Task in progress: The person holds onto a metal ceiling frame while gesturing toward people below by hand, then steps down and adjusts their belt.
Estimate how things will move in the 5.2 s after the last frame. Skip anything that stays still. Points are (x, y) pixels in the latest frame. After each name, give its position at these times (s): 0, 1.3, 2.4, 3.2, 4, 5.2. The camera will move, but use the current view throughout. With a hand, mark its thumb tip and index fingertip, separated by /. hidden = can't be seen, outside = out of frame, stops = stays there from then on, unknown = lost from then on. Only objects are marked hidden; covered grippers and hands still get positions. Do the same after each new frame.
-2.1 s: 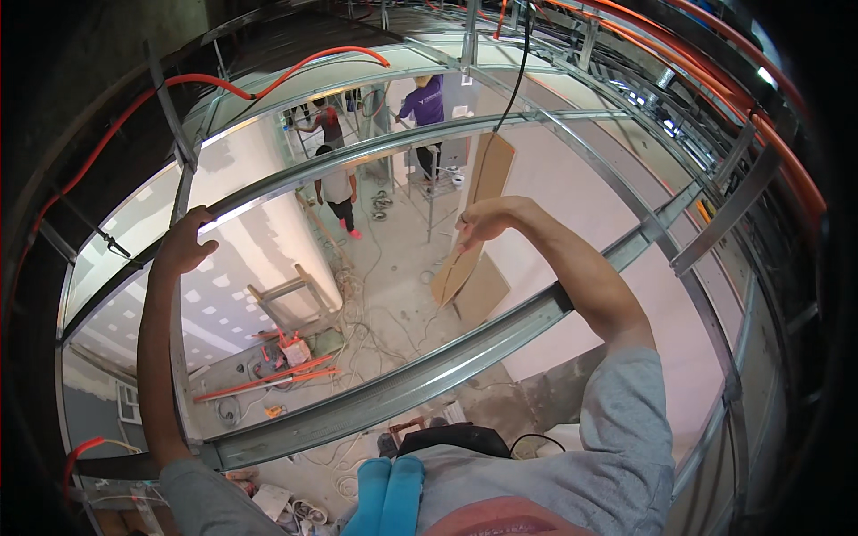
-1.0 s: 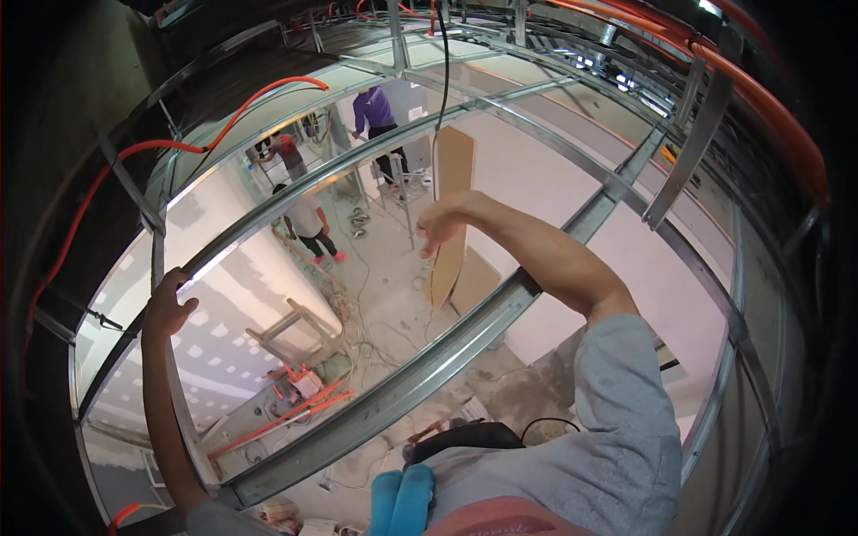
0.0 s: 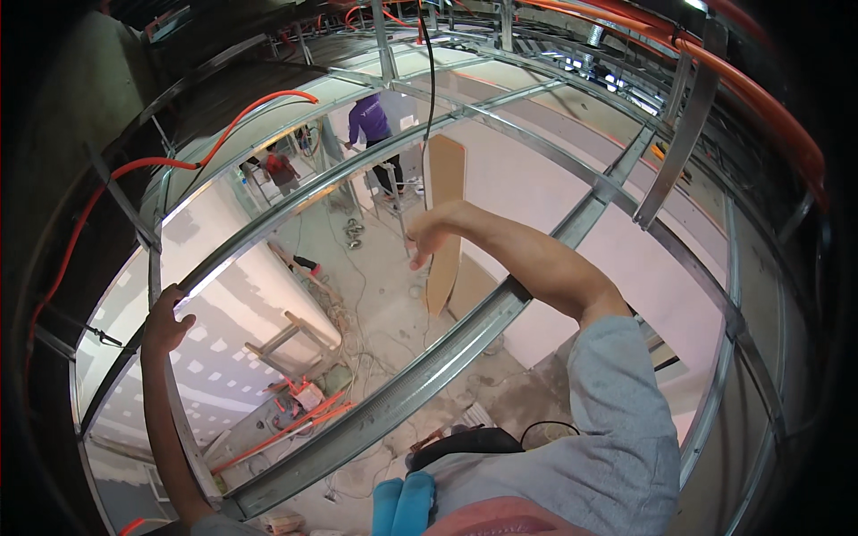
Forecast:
right hand: (418, 270)/(419, 246) (425, 286)/(421, 264) (416, 293)/(423, 275) (417, 291)/(421, 271) (423, 282)/(429, 262) (421, 273)/(423, 253)

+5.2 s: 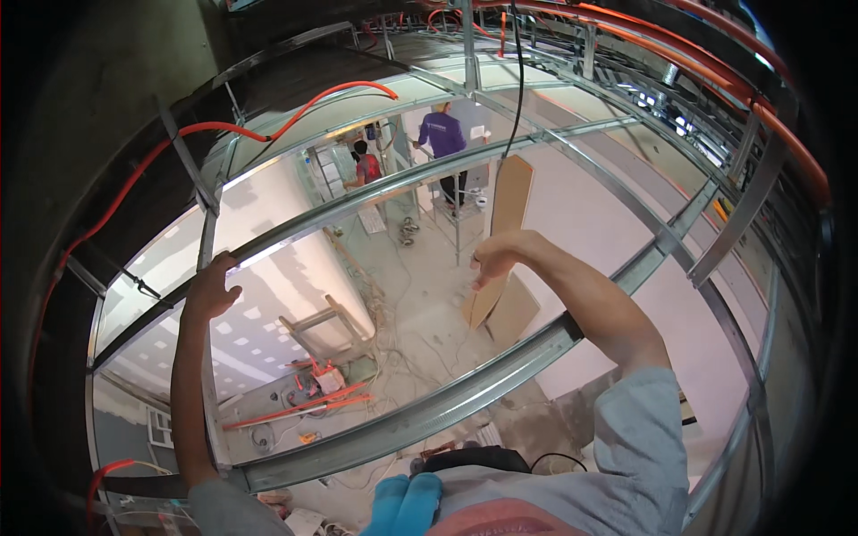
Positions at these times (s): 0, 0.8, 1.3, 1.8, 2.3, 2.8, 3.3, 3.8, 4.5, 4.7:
right hand: (476, 288)/(480, 268) (480, 287)/(481, 262) (478, 280)/(487, 265) (466, 271)/(463, 251) (467, 266)/(466, 257) (466, 265)/(470, 257) (467, 268)/(458, 251) stops

